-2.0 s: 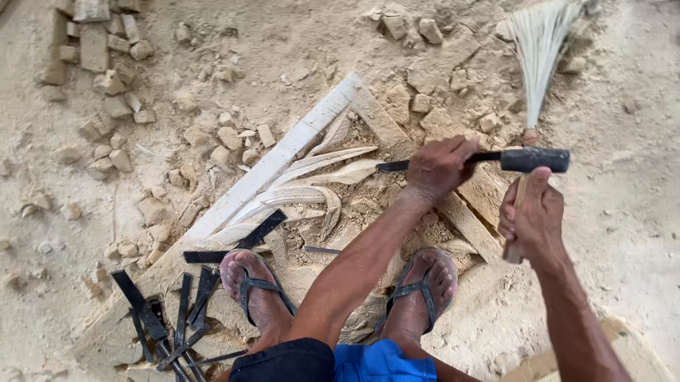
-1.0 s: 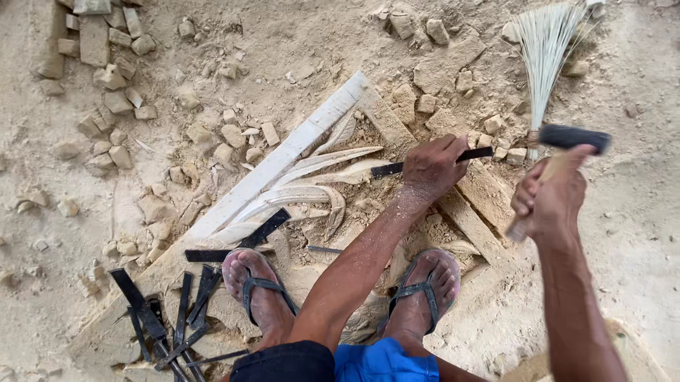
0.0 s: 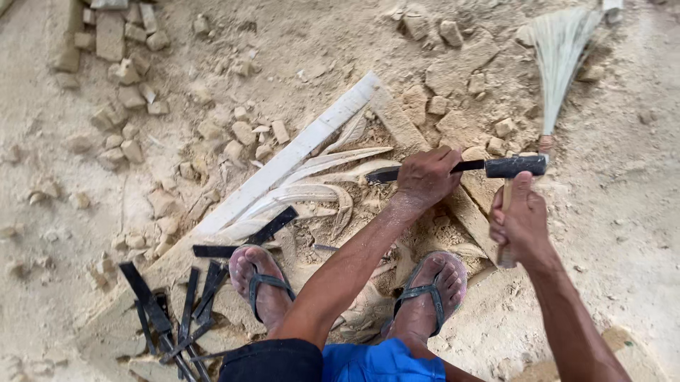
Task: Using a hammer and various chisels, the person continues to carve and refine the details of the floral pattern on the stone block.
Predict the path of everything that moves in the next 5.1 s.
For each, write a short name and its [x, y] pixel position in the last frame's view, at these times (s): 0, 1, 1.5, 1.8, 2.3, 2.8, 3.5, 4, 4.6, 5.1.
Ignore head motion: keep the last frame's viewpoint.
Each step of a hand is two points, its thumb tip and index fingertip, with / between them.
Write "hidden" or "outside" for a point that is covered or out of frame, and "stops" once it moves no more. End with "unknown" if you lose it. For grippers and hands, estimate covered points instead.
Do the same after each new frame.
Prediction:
small hammer with black head and wooden handle: [513, 186] [503, 206] [556, 192] [555, 185] [540, 181] [522, 198] [494, 213] [493, 210] [551, 215] [546, 190]
wide flat black chisel: [426, 170] [422, 188] [447, 165] [440, 168] [423, 170] [413, 178] [407, 185] [405, 183] [449, 173] [441, 173]
left hand: [461, 175]/[455, 168] [485, 250]/[481, 244] [504, 169]/[483, 164] [502, 167]/[501, 161] [473, 168]/[457, 170] [450, 220]/[450, 210] [379, 206]/[391, 201] [449, 198]/[443, 194] [501, 171]/[497, 165] [484, 174]/[476, 166]
right hand: [529, 175]/[496, 210] [519, 200]/[488, 229] [577, 192]/[534, 209] [569, 181]/[522, 200] [556, 181]/[510, 200] [549, 195]/[498, 214] [518, 213]/[474, 236] [514, 208]/[471, 229] [568, 209]/[528, 225] [563, 185]/[515, 206]

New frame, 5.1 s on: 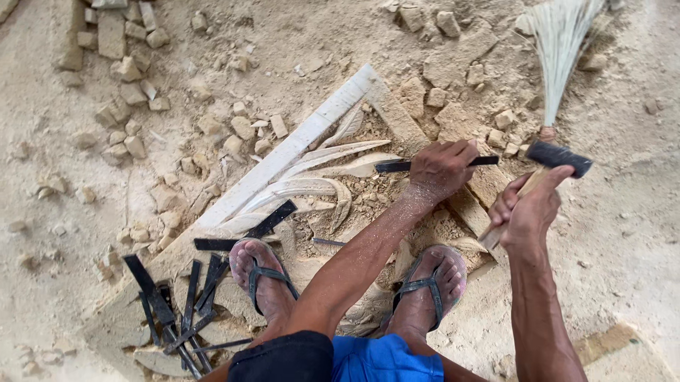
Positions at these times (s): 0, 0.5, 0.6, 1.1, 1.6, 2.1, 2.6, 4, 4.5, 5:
small hammer with black head and wooden handle: [543, 177] [529, 193] [500, 201] [491, 205] [534, 200] [584, 187] [545, 145] [498, 115] [482, 125] [472, 147]
wide flat black chisel: [437, 163] [418, 173] [418, 177] [410, 180] [459, 161] [462, 156] [448, 142] [404, 133] [400, 138] [387, 150]
left hand: [480, 163]/[473, 156] [467, 184]/[461, 173] [466, 189]/[460, 177] [457, 189]/[449, 178] [519, 175]/[491, 175] [515, 160]/[497, 165] [494, 143]/[487, 139] [415, 131]/[413, 140] [438, 120]/[436, 127] [434, 138]/[430, 153]
right hand: [559, 172]/[512, 195] [546, 190]/[493, 209] [530, 196]/[484, 218] [516, 201]/[473, 225] [549, 196]/[515, 220] [615, 185]/[555, 201] [572, 135]/[528, 168] [518, 104]/[486, 147] [502, 114]/[473, 154] [472, 146]/[460, 173]

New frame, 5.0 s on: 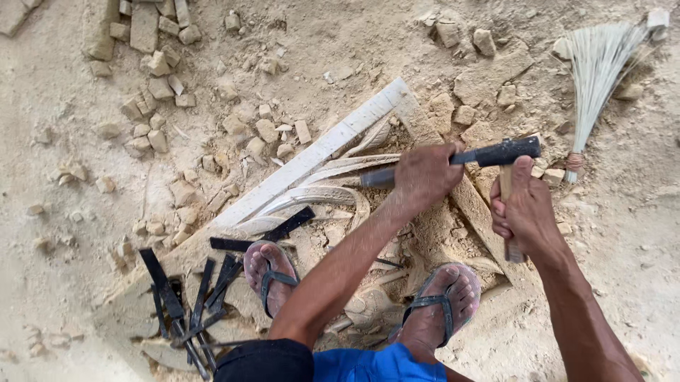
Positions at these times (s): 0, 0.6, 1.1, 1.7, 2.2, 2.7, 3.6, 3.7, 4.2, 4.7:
small hammer with black head and wooden handle: [508, 173] [529, 171] [519, 176] [526, 193] [523, 183] [517, 200] [478, 247] [482, 249] [541, 277] [534, 285]
wide flat black chisel: [419, 168] [432, 164] [431, 167] [438, 200] [428, 170] [425, 187] [348, 298] stops
thin narrow grey chisel: [379, 261] [379, 261] [379, 261] [379, 261] [379, 261] [379, 261] [359, 270] [362, 272] [469, 221] [487, 217]
left hand: [468, 160]/[461, 174] [478, 154]/[473, 151] [473, 156]/[464, 172] [486, 194]/[472, 205] [478, 164]/[476, 170] [478, 196]/[470, 193] [388, 297]/[387, 292] [395, 298]/[392, 290] [508, 245]/[504, 236] [509, 246]/[509, 231]
right hand: [508, 173]/[493, 198] [549, 163]/[511, 196] [540, 171]/[503, 202] [533, 193]/[503, 221] [539, 174]/[510, 206] [526, 197]/[502, 230] [461, 253]/[463, 274] [469, 255]/[469, 275] [526, 275]/[513, 289] [522, 279]/[507, 291]

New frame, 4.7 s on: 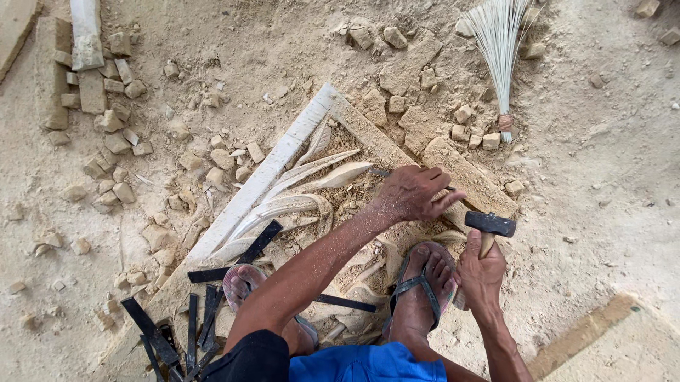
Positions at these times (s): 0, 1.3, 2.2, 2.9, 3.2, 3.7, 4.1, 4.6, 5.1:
small hammer with black head and wooden handle: [486, 239] [478, 223] [475, 206] [471, 201] [475, 199] [478, 199] [467, 195] stops
thin narrow grey chisel: [416, 183] [412, 164] [402, 154] [403, 155] [399, 154] [396, 159] [390, 161] [374, 159] [365, 162]
left hand: [445, 205]/[443, 192] [453, 187]/[448, 182] [451, 184]/[448, 178] [449, 181]/[449, 174] [448, 180]/[447, 173] [446, 179]/[445, 175] [443, 180]/[441, 174] [437, 179]/[438, 174] [433, 179]/[434, 172]
right hand: [474, 235]/[465, 251] [478, 221]/[459, 239] [484, 205]/[457, 220] [479, 199]/[449, 214] [481, 197]/[451, 210] [483, 196]/[452, 214] [476, 194]/[448, 211] [473, 193]/[446, 210] [470, 190]/[443, 210]

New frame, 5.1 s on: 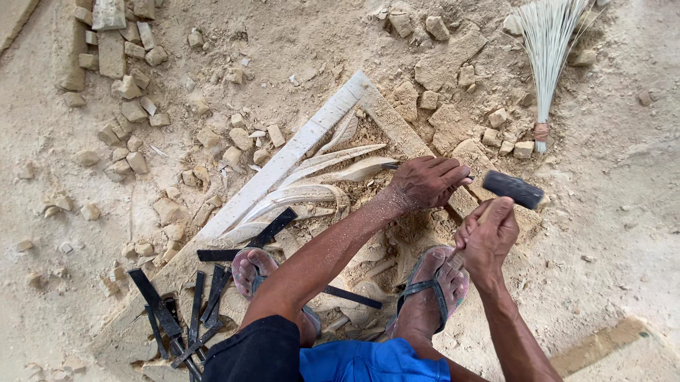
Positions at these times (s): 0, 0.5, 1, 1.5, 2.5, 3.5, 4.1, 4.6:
small hammer with black head and wooden handle: [499, 206] [499, 203] [501, 202] [498, 197] [487, 190] [469, 187] [477, 188] [477, 187]
thin narrow grey chisel: [428, 172] [423, 170] [423, 170] [416, 169] [406, 168] [394, 170] stops
left hand: [467, 185]/[469, 178] [463, 184]/[464, 177] [461, 184]/[465, 172] [454, 178]/[456, 170] [444, 179]/[445, 167] [430, 175]/[433, 166] [431, 174]/[430, 165] [426, 174]/[425, 166]
right hand: [508, 203]/[474, 220] [506, 201]/[472, 217] [504, 199]/[473, 213] [502, 194]/[471, 210] [488, 189]/[460, 207] [473, 185]/[451, 205] [476, 185]/[449, 203] [473, 182]/[446, 200]

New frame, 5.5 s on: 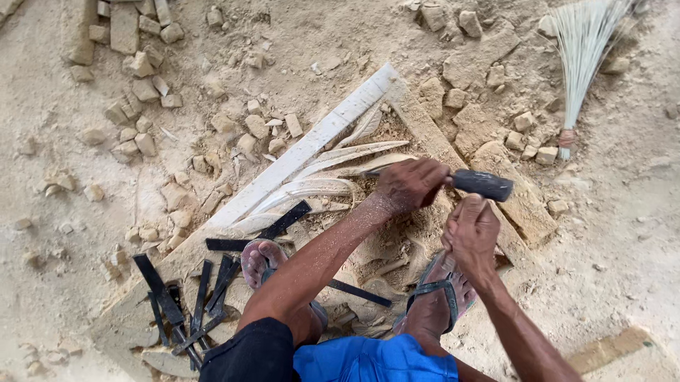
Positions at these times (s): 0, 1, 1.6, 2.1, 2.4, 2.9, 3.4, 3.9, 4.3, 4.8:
small hammer with black head and wooden handle: [475, 201] [465, 209] [533, 205] [526, 204] [529, 199] [551, 167] [544, 158] [542, 155] [557, 149] [546, 139]
thin narrow grey chisel: [408, 176] [397, 180] [477, 156] [477, 154] [476, 152] [466, 148] [462, 147] [461, 147] [465, 144] [456, 140]
left hand: [449, 185]/[448, 176] [438, 195]/[440, 185] [530, 162]/[522, 160] [528, 156]/[517, 158] [527, 153]/[518, 156] [511, 154]/[510, 149] [508, 149]/[505, 147] [509, 147]/[503, 147] [510, 139]/[505, 142] [500, 132]/[494, 139]
right hand: [491, 200]/[461, 217] [475, 209]/[451, 229] [550, 203]/[508, 219] [538, 199]/[501, 218] [543, 194]/[504, 214] [553, 165]/[528, 182] [552, 155]/[525, 179] [554, 148]/[524, 174] [566, 140]/[528, 169] [554, 133]/[518, 162]

